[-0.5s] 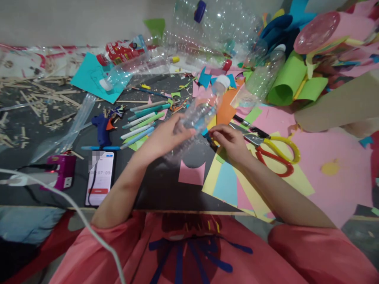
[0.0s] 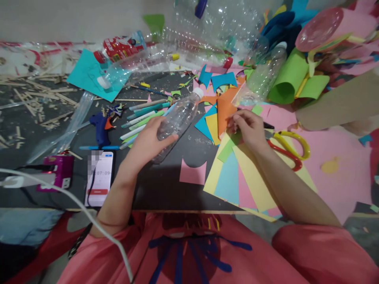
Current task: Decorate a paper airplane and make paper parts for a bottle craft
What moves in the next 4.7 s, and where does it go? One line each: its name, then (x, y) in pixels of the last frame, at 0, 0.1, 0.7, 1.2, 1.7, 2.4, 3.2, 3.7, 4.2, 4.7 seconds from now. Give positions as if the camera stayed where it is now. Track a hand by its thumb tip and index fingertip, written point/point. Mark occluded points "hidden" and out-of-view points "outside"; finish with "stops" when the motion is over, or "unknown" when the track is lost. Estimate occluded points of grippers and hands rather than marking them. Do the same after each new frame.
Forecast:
light blue marker: (201, 123) (201, 123) (201, 123) (201, 123) (201, 123) (201, 123) (201, 123) (201, 123) (174, 115) (208, 137)
clear plastic bottle with white cap: (176, 122) (176, 123) (178, 120) (171, 124) (171, 124) (174, 120) (178, 114) (191, 91) (190, 78) (190, 78)
large pale yellow paper sheet: (216, 167) (216, 167) (216, 167) (221, 160) (212, 153) (179, 144) (227, 158) (218, 162) stops
left hand: (177, 136)/(170, 120) (176, 137)/(170, 118) (176, 140)/(179, 122) (224, 177)/(215, 178) (195, 158)/(178, 164) (137, 151)/(138, 153) (164, 131)/(154, 107) (173, 102)/(164, 75) (173, 120)/(173, 120) (169, 137)/(169, 132)
right hand: (230, 114)/(229, 120) (235, 114)/(233, 119) (210, 183)/(214, 153) (217, 180)/(221, 152) (214, 186)/(216, 158) (214, 118)/(216, 108) (271, 140)/(278, 135) (218, 147)/(212, 140) (194, 148)/(190, 151) (207, 133)/(203, 139)

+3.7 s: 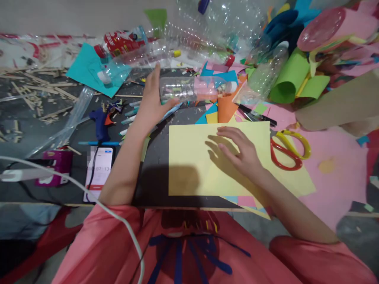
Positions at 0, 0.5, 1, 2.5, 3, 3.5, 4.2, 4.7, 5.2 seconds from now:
light blue marker: (170, 113) (175, 112) (209, 134) (200, 144) (169, 113) stops
clear plastic bottle with white cap: (192, 88) (192, 74) stops
large pale yellow paper sheet: (218, 159) (219, 159) (219, 159) (219, 159) (219, 159) (219, 159) (206, 158) (208, 153) (207, 145)
left hand: (174, 99)/(166, 71) (173, 117)/(173, 117) (169, 134)/(170, 129) (197, 145)/(190, 145) (165, 120)/(163, 113) (201, 190)/(208, 169) (185, 195)/(189, 176) (169, 182)/(174, 183) (178, 159)/(187, 149)
right hand: (218, 145)/(213, 137) (194, 146)/(190, 148) (208, 130)/(203, 136) (199, 146)/(200, 146) (210, 130)/(211, 120) (206, 131)/(205, 125) (207, 194)/(200, 172) (233, 182)/(223, 177) (228, 147)/(229, 152)

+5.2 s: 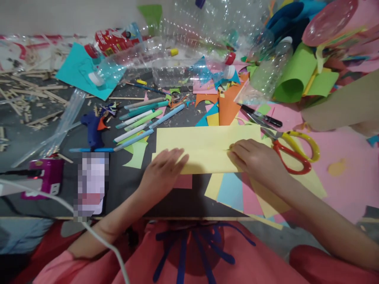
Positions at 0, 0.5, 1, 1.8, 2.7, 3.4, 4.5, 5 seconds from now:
left hand: (177, 165)/(187, 154) (188, 171)/(194, 154) (188, 171)/(192, 155) (189, 171)/(195, 153) (189, 171)/(195, 154) (191, 173)/(194, 152) (189, 172)/(195, 158) (192, 196)/(198, 178)
right hand: (231, 151)/(232, 156) (209, 165)/(205, 147) (210, 165)/(199, 154) (210, 165)/(204, 154) (210, 165)/(204, 154) (202, 187)/(193, 179) (258, 189)/(245, 178) (234, 190)/(225, 175)

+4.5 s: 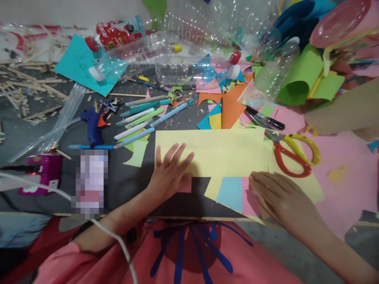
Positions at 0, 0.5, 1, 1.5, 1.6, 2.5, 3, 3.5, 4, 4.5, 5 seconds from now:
large pale yellow paper sheet: (210, 152) (209, 153) (210, 153) (210, 153) (210, 154) (217, 158) (231, 107) (204, 91) (192, 121) (235, 133) (208, 130)
left hand: (190, 172)/(195, 158) (192, 196)/(198, 177) (166, 197)/(169, 179) (157, 193)/(164, 178) (157, 194)/(164, 176) (153, 197)/(161, 179) (155, 135)/(192, 127) (171, 122)/(193, 121) (176, 136)/(167, 112) (216, 156)/(193, 121) (198, 142)/(210, 134)
right hand: (258, 190)/(245, 179) (234, 191)/(226, 176) (262, 194)/(252, 179) (270, 186)/(264, 175) (272, 180)/(267, 167) (256, 173)/(259, 172) (255, 139)/(253, 140) (220, 138)/(221, 124) (249, 129)/(215, 136) (227, 148)/(216, 146) (213, 134)/(200, 133)

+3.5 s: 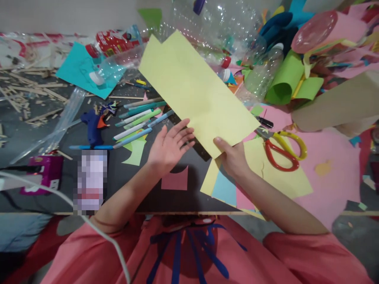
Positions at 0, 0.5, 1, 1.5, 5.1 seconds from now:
large pale yellow paper sheet: (197, 93) (187, 121) (226, 131) (201, 129) (152, 83)
left hand: (168, 122)/(188, 121) (172, 136)/(163, 113) (209, 153)/(188, 121) (192, 139)/(204, 132) (149, 121)/(151, 118)
right hand: (213, 136)/(214, 124) (237, 126)/(209, 135) (218, 144)/(210, 144) (205, 131)/(194, 132) unknown

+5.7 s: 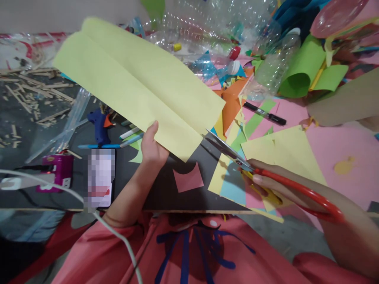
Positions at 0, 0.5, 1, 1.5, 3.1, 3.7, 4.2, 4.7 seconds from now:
large pale yellow paper sheet: (145, 87) (149, 89) (156, 88) (159, 91) (158, 87) (172, 97) (172, 97) (168, 93)
scissors with red and yellow handles: hidden (260, 175) (247, 175) (246, 174) (240, 174) (247, 182) (239, 178) (237, 178)
left hand: (156, 120)/(159, 110) (153, 120)/(156, 110) (156, 124)/(159, 113) (159, 123)/(158, 113) (158, 124)/(160, 114) (170, 130)/(172, 120) (172, 131)/(176, 123) (172, 131)/(177, 122)

